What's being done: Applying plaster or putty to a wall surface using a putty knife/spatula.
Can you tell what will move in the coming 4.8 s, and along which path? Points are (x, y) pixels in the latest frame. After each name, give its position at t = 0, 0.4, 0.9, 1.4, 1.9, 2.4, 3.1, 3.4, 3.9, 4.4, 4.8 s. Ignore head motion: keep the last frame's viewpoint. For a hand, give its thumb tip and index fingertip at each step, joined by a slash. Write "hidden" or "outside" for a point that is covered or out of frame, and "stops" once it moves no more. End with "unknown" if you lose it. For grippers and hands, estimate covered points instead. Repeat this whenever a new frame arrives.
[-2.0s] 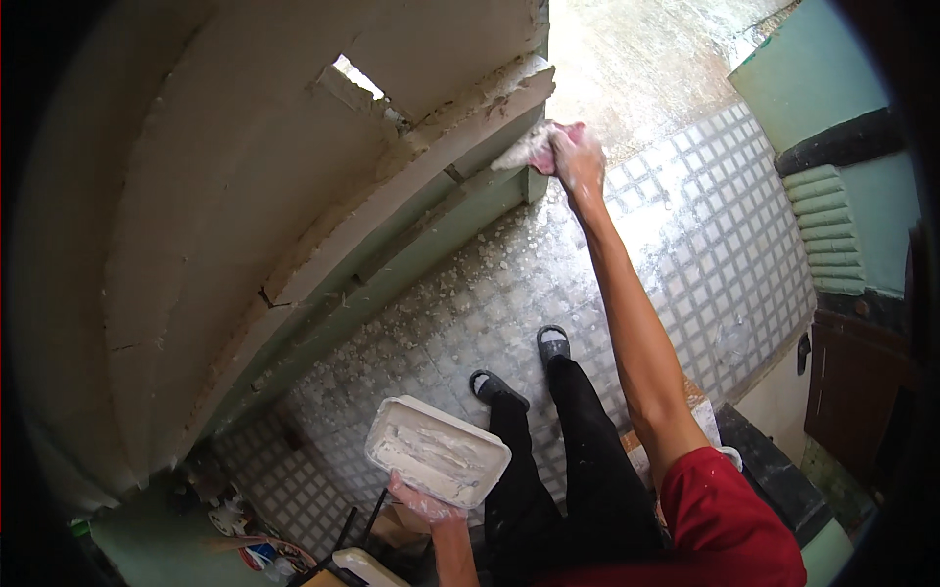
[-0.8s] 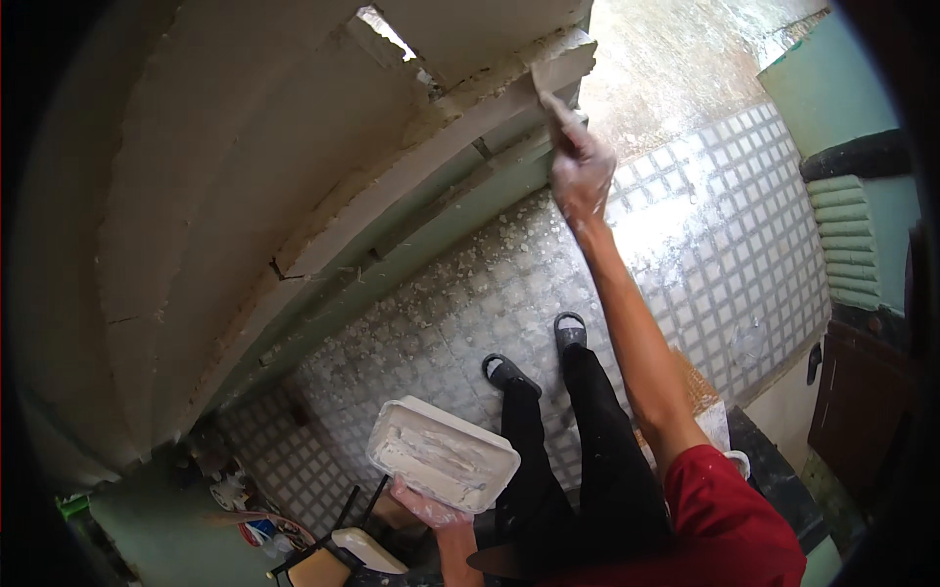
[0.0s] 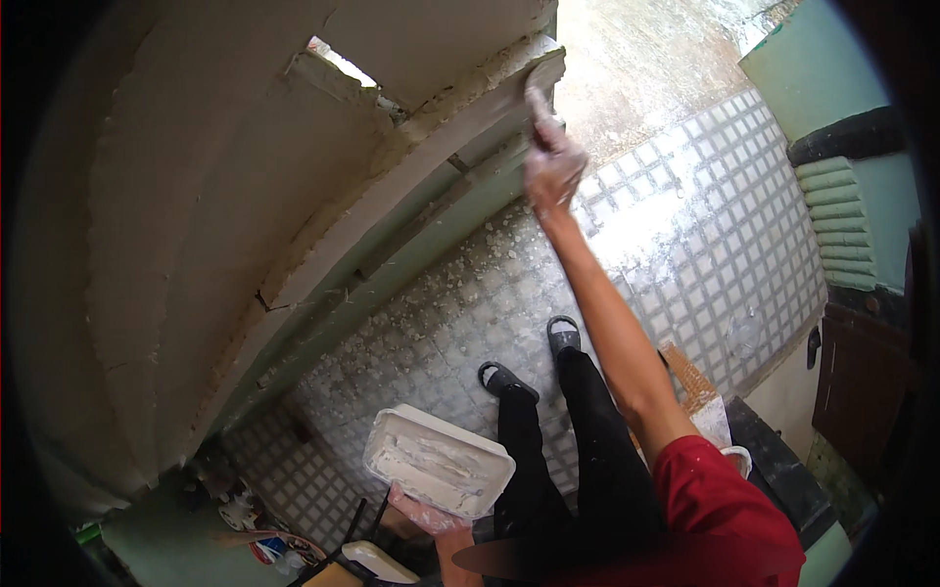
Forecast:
white plastic putty tray: (438, 462) (436, 462) (438, 464) (441, 467) (438, 474) (440, 473) (438, 479) (427, 493) (395, 507) (369, 506) (331, 522)
red plastic putty scraper: (539, 103) (580, 87) (548, 91) (523, 122) (546, 108) (579, 93) (561, 84) (455, 175) (408, 289) (549, 403) outside
right hand: (541, 135)/(536, 101) (570, 121)/(567, 93) (550, 141)/(533, 101) (524, 161)/(514, 131) (537, 146)/(529, 121) (563, 121)/(565, 97) (560, 103)/(565, 81) (459, 199)/(447, 173) (420, 280)/(413, 256) (651, 379)/(564, 319) outside

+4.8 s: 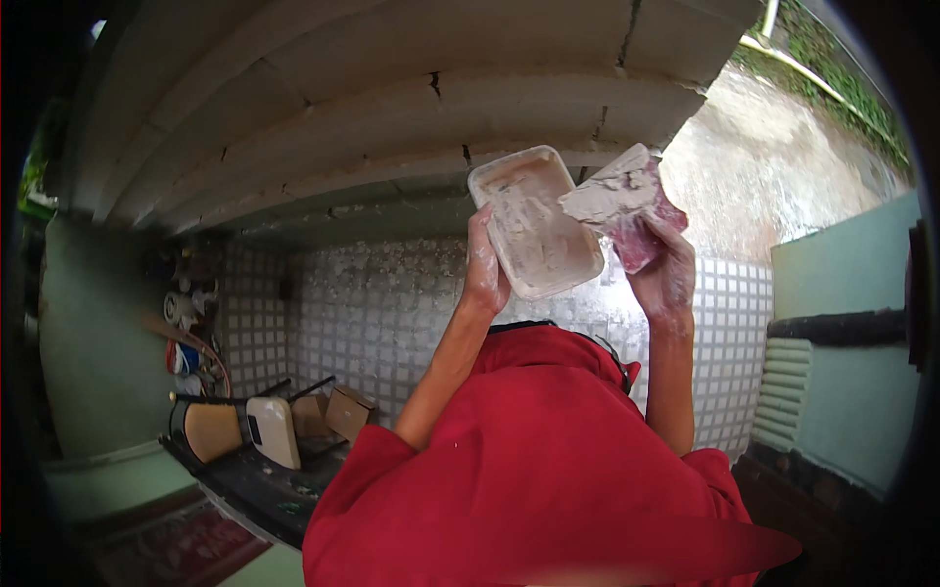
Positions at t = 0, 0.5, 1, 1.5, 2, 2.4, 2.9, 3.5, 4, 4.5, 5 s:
white plastic putty tray: (535, 222) (522, 234) (495, 217) (482, 221) (489, 211) (493, 210) (485, 213) (477, 220) (490, 218) (507, 212) (527, 216)
red plastic putty scraper: (627, 205) (667, 193) (824, 53) hidden outside hidden outside hidden hidden hidden hidden
left hand: (481, 209)/(517, 196) (472, 221)/(500, 204) (444, 209)/(472, 192) (432, 228)/(450, 202) (443, 217)/(454, 192) (445, 215)/(459, 192) (439, 222)/(450, 195) (432, 227)/(445, 199) (443, 224)/(457, 198) (458, 213)/(472, 190) (479, 211)/(492, 184)
right hand: (658, 218)/(641, 196) (692, 201)/(675, 174) (825, 77)/(825, 54) unknown

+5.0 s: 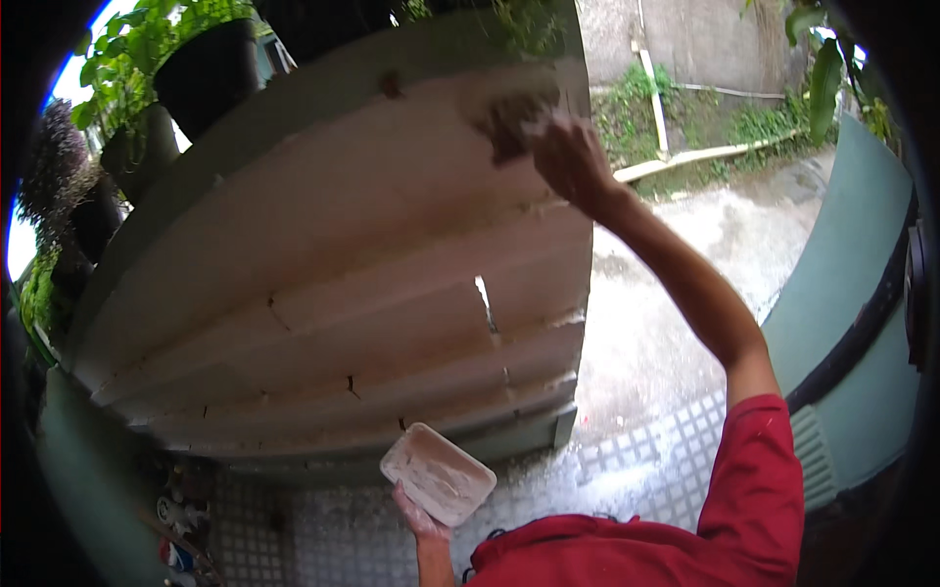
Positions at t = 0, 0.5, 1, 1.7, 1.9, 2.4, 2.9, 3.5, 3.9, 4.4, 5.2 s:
white plastic putty tray: (438, 474) (481, 438) (488, 459) (488, 458) (490, 458) (484, 451) (494, 454) (491, 447) (487, 443) (461, 462) (462, 457)
red plastic putty scraper: (517, 123) (548, 353) (523, 436) (509, 457) (494, 467) (486, 458) (491, 446) (544, 398) (620, 209) (553, 150) (561, 198)
left hand: (395, 480)/(408, 452) (433, 449)/(457, 425) (446, 460)/(474, 439) (451, 453)/(469, 441) (449, 451)/(470, 442) (447, 441)/(470, 432) (455, 437)/(485, 430) (443, 439)/(466, 424) (440, 435)/(467, 422) (417, 459)/(437, 442) (418, 455)/(438, 438)
right hand: (539, 140)/(530, 133) (561, 345)/(554, 356) (529, 424)/(528, 421) (517, 448)/(515, 440) (505, 455)/(503, 445) (492, 447)/(496, 441) (497, 433)/(492, 437) (565, 399)/(554, 392) (628, 237)/(624, 216) (571, 170)/(545, 144) (580, 197)/(552, 176)

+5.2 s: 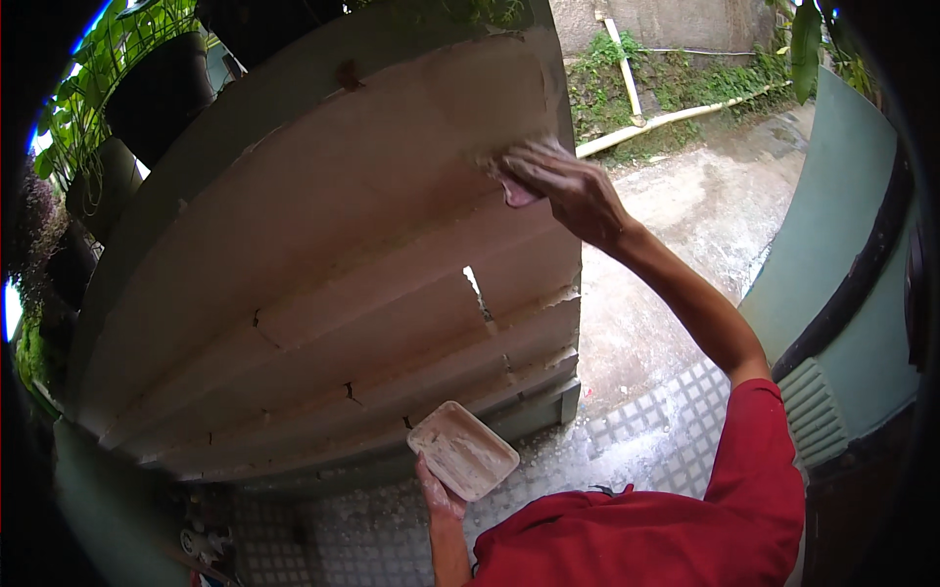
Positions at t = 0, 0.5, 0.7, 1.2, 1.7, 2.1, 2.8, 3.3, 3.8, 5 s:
white plastic putty tray: (463, 451) (459, 451) (460, 447) (453, 449) (452, 450) (457, 444) (454, 445) (445, 459) (446, 456) (452, 457)
red plastic putty scraper: (521, 173) (527, 188) (507, 118) (530, 118) (529, 176) (582, 158) (525, 117) (590, 116) (541, 96) (570, 134)
left hand: (418, 454)/(437, 435) (414, 455)/(431, 434) (414, 451)/(431, 432) (408, 456)/(425, 435) (408, 454)/(424, 435) (410, 449)/(428, 429) (408, 448)/(427, 430) (402, 462)/(420, 442) stops
right hand: (542, 170)/(508, 152) (552, 186)/(510, 168) (533, 132)/(500, 112) (557, 132)/(526, 111) (551, 178)/(521, 163) (615, 148)/(597, 144) (537, 80)/(519, 91) (588, 113)/(582, 124) (551, 106)/(532, 84) (568, 144)/(560, 123)

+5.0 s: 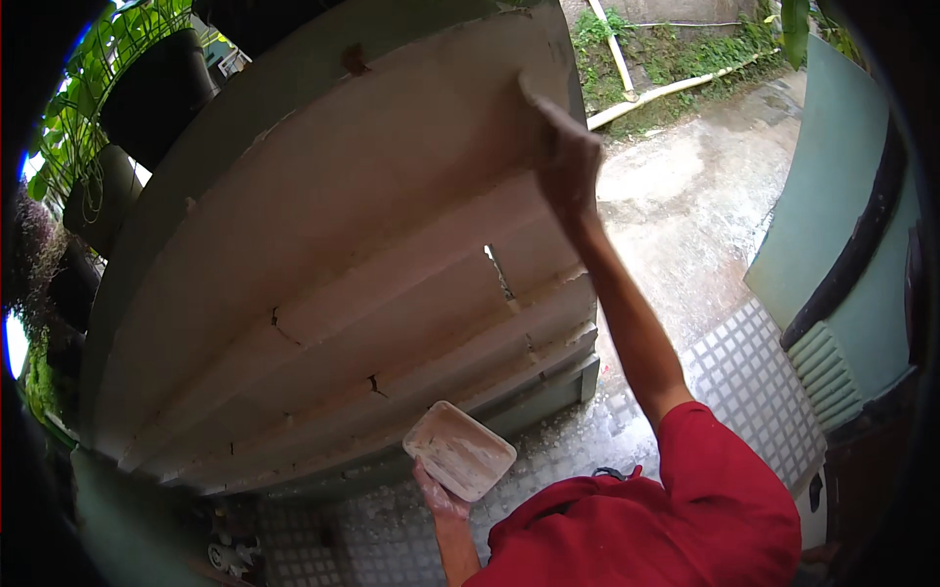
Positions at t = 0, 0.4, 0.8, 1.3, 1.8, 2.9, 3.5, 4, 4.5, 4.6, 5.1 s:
red plastic putty scraper: (540, 109) (561, 92) (493, 121) (467, 101) (469, 126) (400, 104) (370, 121) (494, 144) (491, 163) (498, 178) (456, 127)
right hand: (540, 119)/(530, 99) (550, 112)/(541, 88) (506, 136)/(491, 110) (488, 116)/(462, 90) (494, 147)/(450, 131) (437, 113)/(398, 90) (398, 140)/(364, 128) (503, 159)/(470, 145) (494, 180)/(472, 166) (502, 190)/(477, 183) (471, 155)/(457, 128)

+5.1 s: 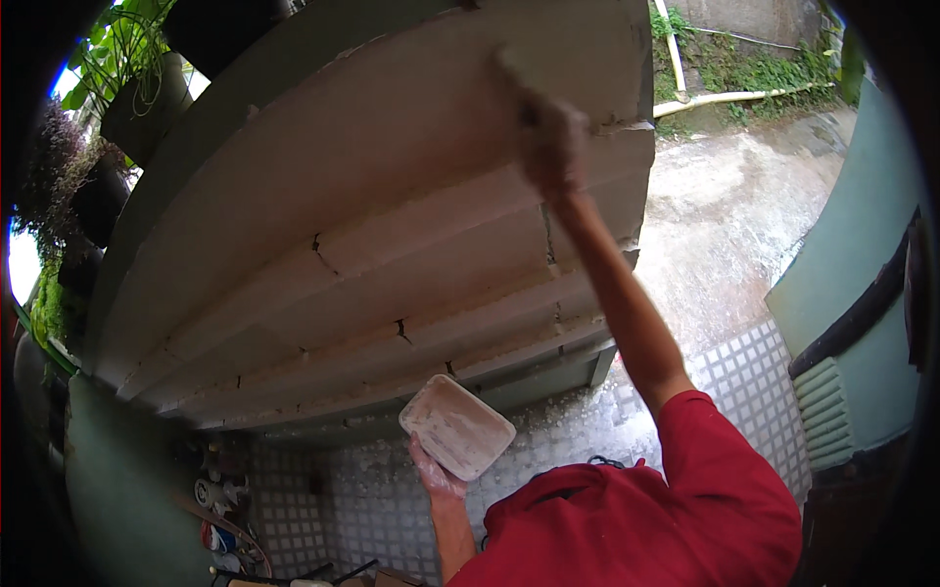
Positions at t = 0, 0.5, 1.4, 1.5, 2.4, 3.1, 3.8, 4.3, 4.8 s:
white plastic putty tray: (457, 427) (459, 426) (464, 424) (464, 424) (473, 423) (471, 427) (486, 437) (520, 433) (504, 413)
red plastic putty scraper: (513, 81) (569, 51) (425, 82) (421, 111) (494, 408) (483, 421) (505, 417) (520, 415) (532, 392)
right hand: (524, 112)/(513, 82) (564, 72)/(548, 45) (447, 97)/(423, 68) (443, 126)/(423, 95) (497, 392)/(509, 392) (495, 407)/(487, 395) (512, 406)/(513, 396) (523, 402)/(521, 393) (547, 378)/(532, 373)

